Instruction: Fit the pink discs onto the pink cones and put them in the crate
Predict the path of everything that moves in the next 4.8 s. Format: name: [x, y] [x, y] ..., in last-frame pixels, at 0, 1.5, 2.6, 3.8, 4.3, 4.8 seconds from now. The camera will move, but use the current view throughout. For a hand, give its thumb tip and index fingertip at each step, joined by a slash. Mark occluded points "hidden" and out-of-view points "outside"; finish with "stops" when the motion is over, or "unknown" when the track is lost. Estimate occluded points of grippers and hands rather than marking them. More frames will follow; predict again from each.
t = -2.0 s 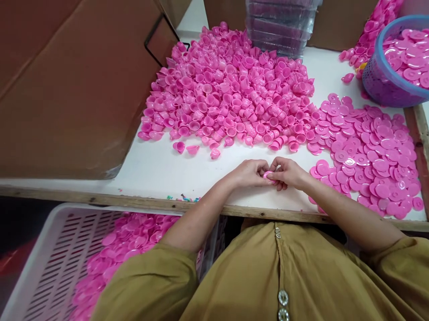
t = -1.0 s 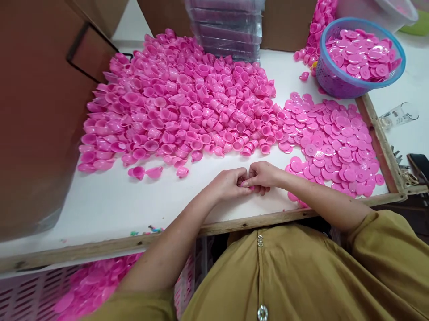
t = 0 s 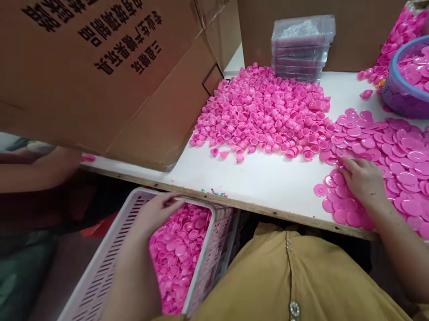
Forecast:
left hand: [186, 202]/[183, 198] [285, 190]/[285, 184] [195, 204]/[193, 200] [292, 185]/[287, 183] stops
right hand: [342, 168]/[341, 160] [279, 180]/[288, 177] [311, 162]/[314, 159] [286, 182]/[292, 179] stops

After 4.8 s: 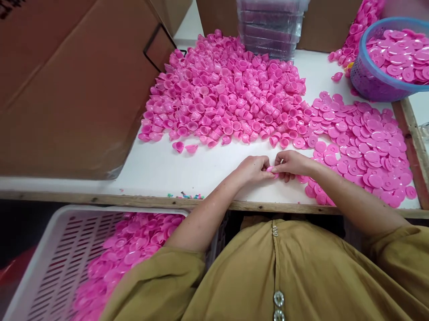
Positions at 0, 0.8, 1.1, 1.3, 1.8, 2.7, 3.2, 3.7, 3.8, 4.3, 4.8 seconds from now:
pink disc: [271, 170] [201, 195] hidden hidden hidden hidden hidden hidden hidden hidden hidden
pink disc: hidden hidden hidden hidden [306, 150] [262, 172] [263, 172] hidden hidden hidden hidden
pink cone: hidden hidden hidden hidden [260, 156] [260, 172] hidden hidden hidden hidden hidden
pink disc: hidden hidden hidden hidden hidden hidden hidden hidden hidden [307, 164] [290, 171]
pink cone: hidden hidden hidden hidden hidden hidden hidden [289, 155] [289, 155] [287, 156] [267, 167]
left hand: [275, 177]/[268, 173] [207, 200]/[197, 199] [153, 222]/[145, 223] [243, 156]/[244, 156] [260, 158]/[263, 153] [266, 178]/[265, 173] [268, 177]/[265, 174] [163, 219]/[159, 216] [220, 178]/[220, 181] [286, 158]/[283, 157] [268, 171]/[268, 162]
right hand: [268, 173]/[276, 169] [313, 145]/[317, 145] [309, 151]/[313, 148] [304, 151]/[304, 149] [305, 150]/[307, 149] [260, 172]/[268, 170] [262, 171]/[268, 169] [311, 165]/[314, 163] [307, 166]/[310, 161] [305, 166]/[307, 159] [288, 168]/[293, 167]

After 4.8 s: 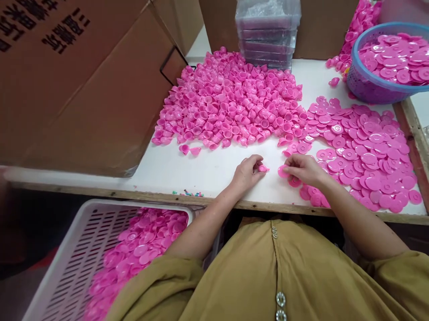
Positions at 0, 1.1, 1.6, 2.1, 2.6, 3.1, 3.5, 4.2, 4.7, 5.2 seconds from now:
pink disc: [284, 171] [252, 172] hidden hidden hidden hidden hidden hidden hidden hidden
bunch of pink cones: [186, 136] [186, 136] [186, 136] [189, 139] [226, 155] stops
pink disc: hidden hidden hidden hidden hidden [309, 142] [308, 144] [271, 177] [269, 175] [176, 219]
left hand: [263, 172]/[263, 163] [249, 176]/[252, 172] unknown
right hand: [281, 168]/[287, 168] [270, 161]/[276, 161] [298, 153]/[299, 147] [295, 152]/[297, 145] [300, 145]/[298, 146] [309, 140]/[310, 141] [307, 142]/[311, 141] [269, 177]/[275, 175] [266, 178]/[275, 174] [305, 161]/[310, 156]

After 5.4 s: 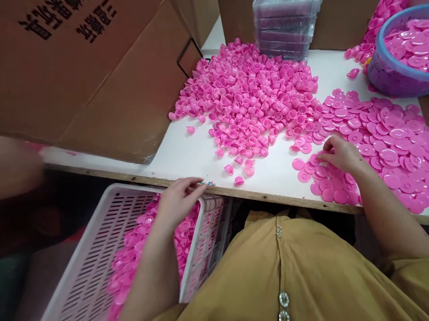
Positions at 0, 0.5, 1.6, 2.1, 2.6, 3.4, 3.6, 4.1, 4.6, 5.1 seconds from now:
pink disc: [316, 160] [317, 155] [277, 171] [178, 205] hidden hidden hidden hidden hidden hidden
pink cone: [249, 172] [268, 159] [274, 171] hidden hidden hidden hidden hidden hidden hidden
pink disc: [298, 164] [298, 164] [298, 164] [298, 164] [295, 163] [273, 169] [270, 167] [271, 164] [265, 170] hidden
pink cone: hidden hidden hidden [245, 171] [259, 171] [276, 172] hidden hidden hidden hidden
left hand: [209, 186]/[206, 182] [270, 164]/[273, 158] [279, 178]/[275, 173] [189, 205]/[187, 197] [261, 170]/[260, 171] [280, 174]/[278, 173] [279, 176]/[276, 175] [279, 174]/[274, 172] [265, 177]/[264, 174] [219, 184]/[216, 183]
right hand: [317, 156]/[324, 152] [314, 153]/[317, 154] [272, 173]/[280, 169] [314, 160]/[318, 155] [298, 165]/[297, 162] [276, 172]/[282, 167] [276, 172]/[280, 166] [277, 174]/[281, 165] [294, 152]/[301, 154] [306, 149]/[309, 148]

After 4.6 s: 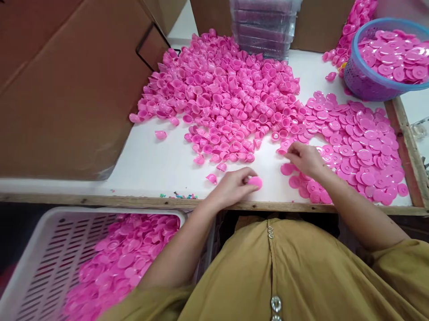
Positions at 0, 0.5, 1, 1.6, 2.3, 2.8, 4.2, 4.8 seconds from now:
pink disc: hidden [294, 152] [277, 170] [261, 178] [257, 182] hidden hidden hidden
pink cone: [223, 193] [223, 193] [258, 175] [259, 178] hidden hidden hidden hidden
pink disc: hidden hidden hidden hidden hidden [300, 165] [255, 182] [257, 186]
pink cone: hidden [212, 180] [212, 180] [212, 180] [212, 180] [212, 180] [252, 182] hidden
left hand: [254, 187]/[252, 183] [202, 199]/[199, 197] [256, 179]/[260, 172] [264, 179]/[259, 180] [254, 185]/[253, 180] [169, 205]/[163, 201] [257, 188]/[254, 186] [259, 187]/[257, 187]
right hand: [282, 158]/[288, 160] [292, 154]/[295, 153] [275, 172]/[275, 166] [258, 180]/[264, 175] [266, 175]/[272, 172] [296, 165]/[301, 163] [253, 184]/[259, 178] [250, 188]/[261, 182]

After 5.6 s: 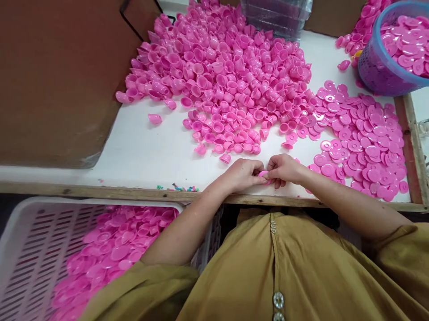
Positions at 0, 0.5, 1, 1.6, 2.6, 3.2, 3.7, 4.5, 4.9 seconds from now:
pink disc: [263, 175] [264, 176] [190, 193] hidden hidden hidden hidden hidden hidden
pink disc: hidden hidden hidden [294, 141] [274, 167] [271, 170] [269, 166] hidden hidden
pink cone: hidden hidden [287, 145] [288, 146] [269, 168] [267, 170] hidden hidden hidden
pink cone: hidden hidden hidden hidden hidden hidden hidden [284, 124] [278, 175]
left hand: [268, 182]/[261, 180] [268, 180]/[261, 178] [200, 199]/[196, 191] [289, 153]/[286, 146] [274, 171]/[268, 171] stops
right hand: [261, 178]/[268, 173] [261, 175]/[269, 169] [299, 138]/[301, 141] [295, 141]/[292, 139] [271, 166]/[274, 164] [265, 170]/[273, 165] [266, 170]/[272, 163] [280, 133]/[280, 135] [285, 151]/[280, 154]

